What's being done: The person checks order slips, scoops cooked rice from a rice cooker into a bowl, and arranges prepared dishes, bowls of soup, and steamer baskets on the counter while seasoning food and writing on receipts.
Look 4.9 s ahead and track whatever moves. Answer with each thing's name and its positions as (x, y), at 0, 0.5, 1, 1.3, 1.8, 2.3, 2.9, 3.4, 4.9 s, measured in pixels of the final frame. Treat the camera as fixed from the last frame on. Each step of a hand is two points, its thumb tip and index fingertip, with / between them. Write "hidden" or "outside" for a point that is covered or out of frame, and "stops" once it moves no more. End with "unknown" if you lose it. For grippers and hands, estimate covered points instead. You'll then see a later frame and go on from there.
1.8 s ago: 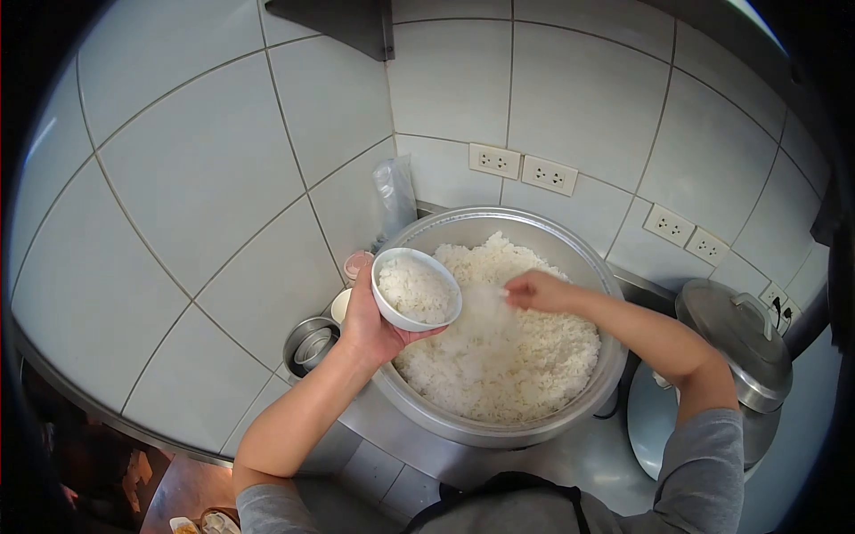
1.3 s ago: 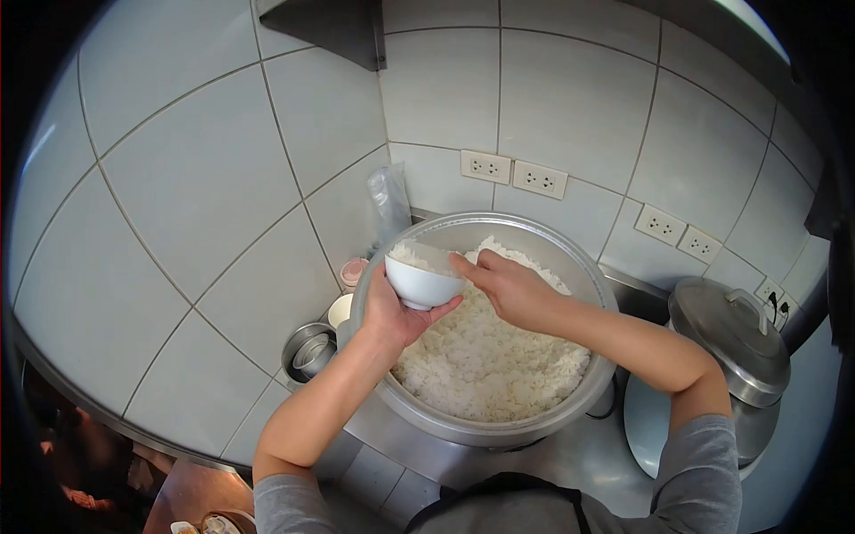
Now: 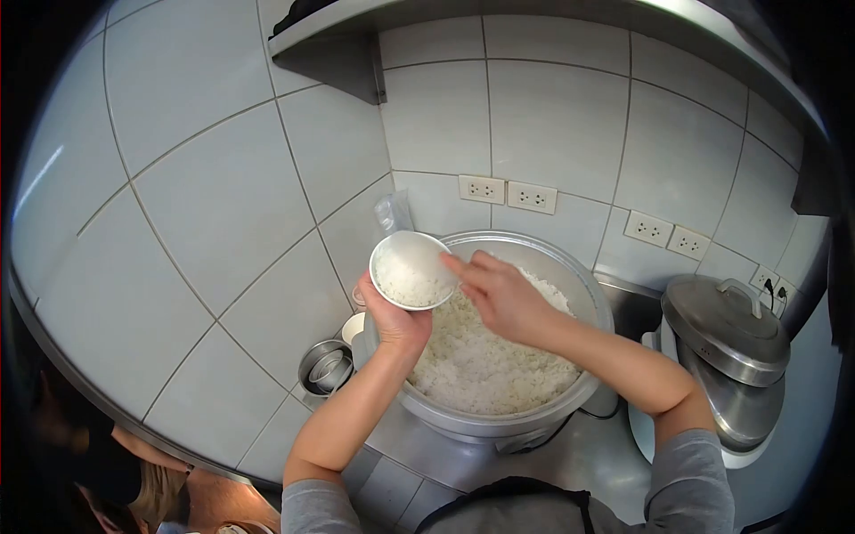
small white bowl of rice: (413, 271) (380, 292) (238, 454) (267, 452) (279, 412) (302, 433) (383, 525) outside hidden
translucent white rice paddle: (423, 256) (402, 206) (326, 367) (331, 370) (331, 370) (331, 370) (331, 370) hidden hidden
steel rice cooker lid: (725, 327) (725, 327) (725, 327) (725, 327) (725, 327) (707, 298) (489, 326) (487, 310) (487, 310)
left hand: (366, 272)/(397, 245) (331, 289)/(366, 264) (207, 456)/(217, 430) (231, 456)/(246, 431) (257, 428)/(273, 412) (272, 436)/(289, 410) outside/(350, 513) outside unknown
right hand: (470, 287)/(450, 256) (432, 246)/(419, 232) (328, 344)/(326, 340) (316, 345)/(319, 334) (712, 268)/(724, 266) (719, 248)/(713, 235) (478, 269)/(474, 263) (396, 458)/(350, 424) unknown

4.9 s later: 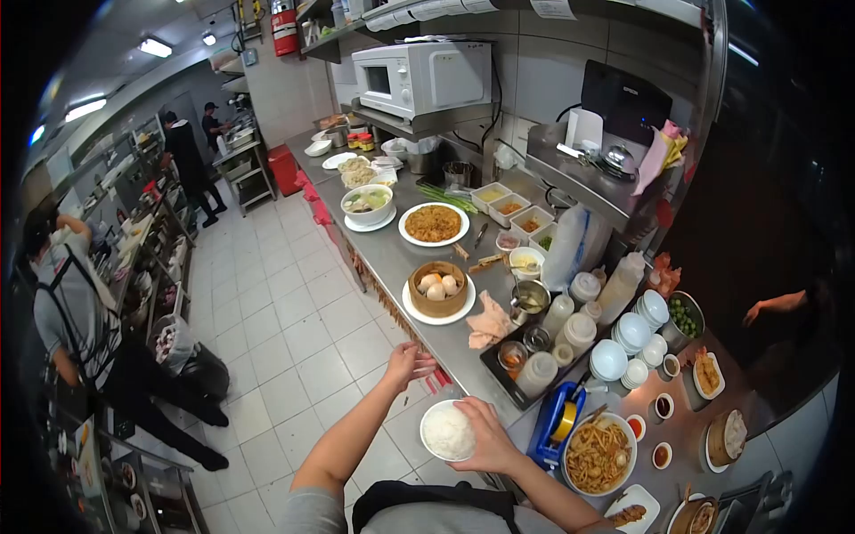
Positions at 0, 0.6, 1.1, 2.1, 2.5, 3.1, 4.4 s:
small white bowl of rice: (449, 430) (447, 320) (462, 296) stops
bamboo steamer of dumplings with orange garnish on a plate: (438, 288) (430, 281) (426, 269) stops
white paper order slip: hidden (484, 2) (484, 2) (487, 39) (457, 208) (398, 257) hidden
left hand: (416, 346)/(416, 345) (404, 289)/(402, 287) (395, 286)/(392, 295) (466, 39)/(474, 30) (447, 204)/(457, 197) (388, 260)/(395, 250) (407, 423)/(407, 424)
right hand: (454, 461)/(458, 406) (427, 329)/(460, 304) (447, 325)/(477, 313) (455, 340)/(469, 328) (456, 338)/(468, 328) (459, 345)/(470, 332) outside

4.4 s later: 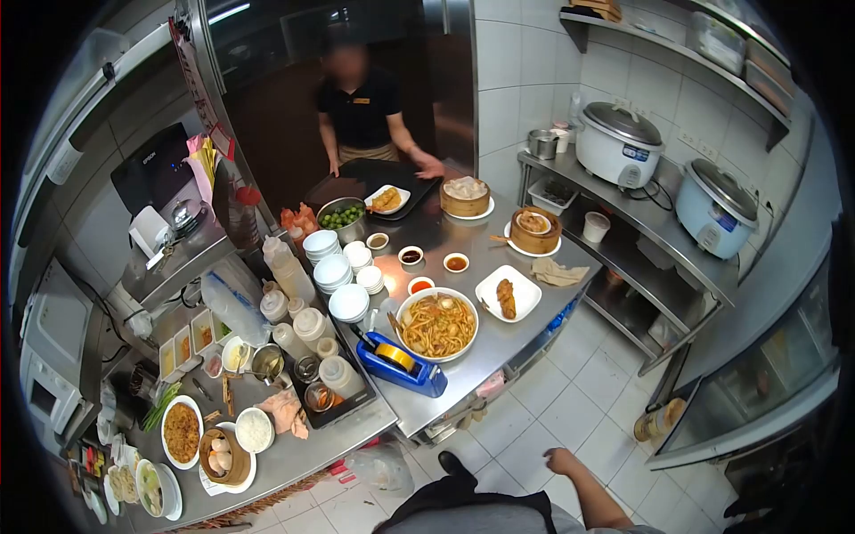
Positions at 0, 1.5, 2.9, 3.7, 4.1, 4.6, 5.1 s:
left hand: (387, 505)/(389, 504) (453, 441)/(456, 443) (451, 518)/(456, 519) outside outside (124, 509)/(121, 505) (117, 457)/(111, 451)
right hand: (547, 463)/(543, 456) (449, 206)/(447, 204) (446, 217)/(455, 219) (403, 276)/(395, 272) (367, 312)/(364, 292) (192, 425)/(197, 403) (130, 449)/(141, 431)

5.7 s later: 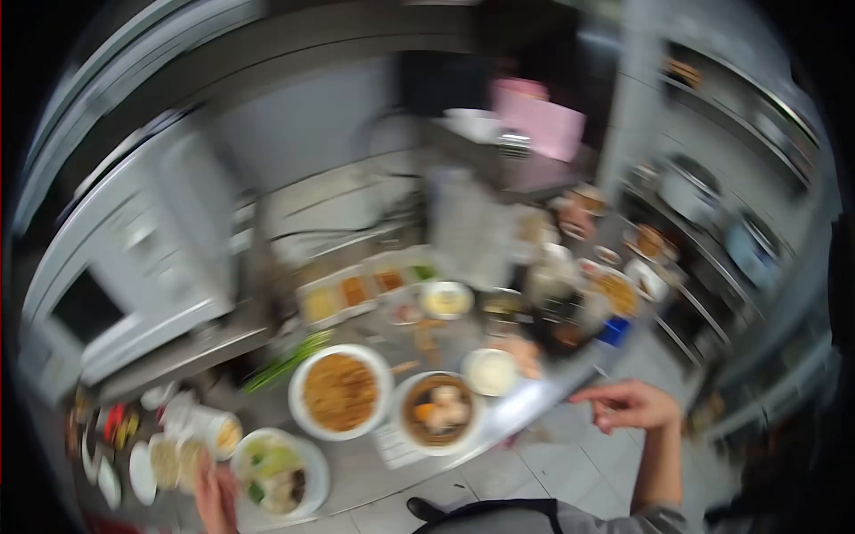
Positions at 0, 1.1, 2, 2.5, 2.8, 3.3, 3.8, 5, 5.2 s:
bamboo steamer holding a small bowl of meat on a plate: (649, 243) (649, 243) (652, 239) (637, 227) (637, 227) (637, 227) (637, 227) (637, 227) hidden
square white plate with fried roll: (647, 279) (647, 279) (647, 279) (647, 279) (646, 280) (629, 261) (602, 256) (614, 251) (614, 251)
left hand: (215, 485)/(213, 458) (683, 340)/(681, 339) (660, 296)/(644, 296) (656, 296)/(640, 293) (641, 305)/(628, 312) (637, 300)/(622, 303) (643, 305)/(628, 316) (442, 445)/(435, 451) (443, 446)/(432, 450)
right hand: (601, 427)/(577, 402) (713, 328)/(704, 322) (662, 256)/(658, 254) (647, 243)/(645, 245) (655, 273)/(648, 276) (641, 260)/(634, 258) (617, 254)/(611, 254) (518, 397)/(480, 361) (516, 393)/(481, 363)

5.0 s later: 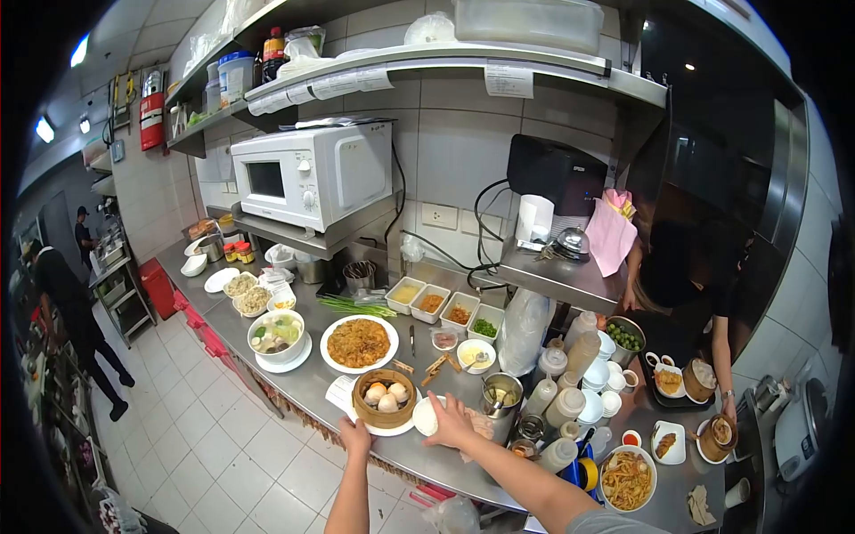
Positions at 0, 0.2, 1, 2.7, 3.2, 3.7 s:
small white bowl of rice: (427, 417) (427, 417) (633, 476) hidden hidden hidden
bamboo steamer of dumplings with orange garnish on a plate: (385, 399) (384, 399) (379, 428) hidden hidden (654, 525)
left hand: (360, 419)/(355, 419) (359, 419)/(353, 416) (331, 443)/(327, 436) unknown
right hand: (428, 445)/(431, 393) (430, 441)/(431, 396) (631, 510)/(647, 447) unknown

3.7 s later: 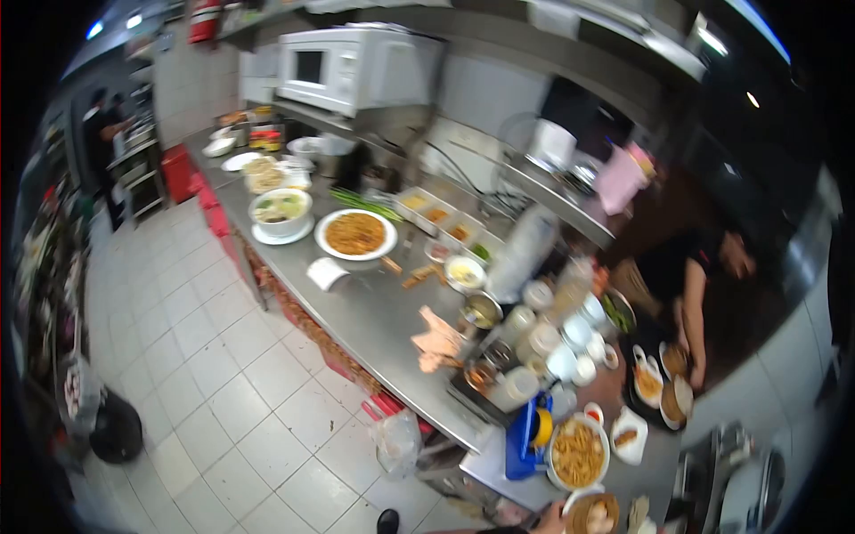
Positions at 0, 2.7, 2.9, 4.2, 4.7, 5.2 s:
bamboo steamer of dumplings with orange garnish on a plate: (592, 514) (619, 496) (619, 496) (619, 496) (618, 499) (605, 501)

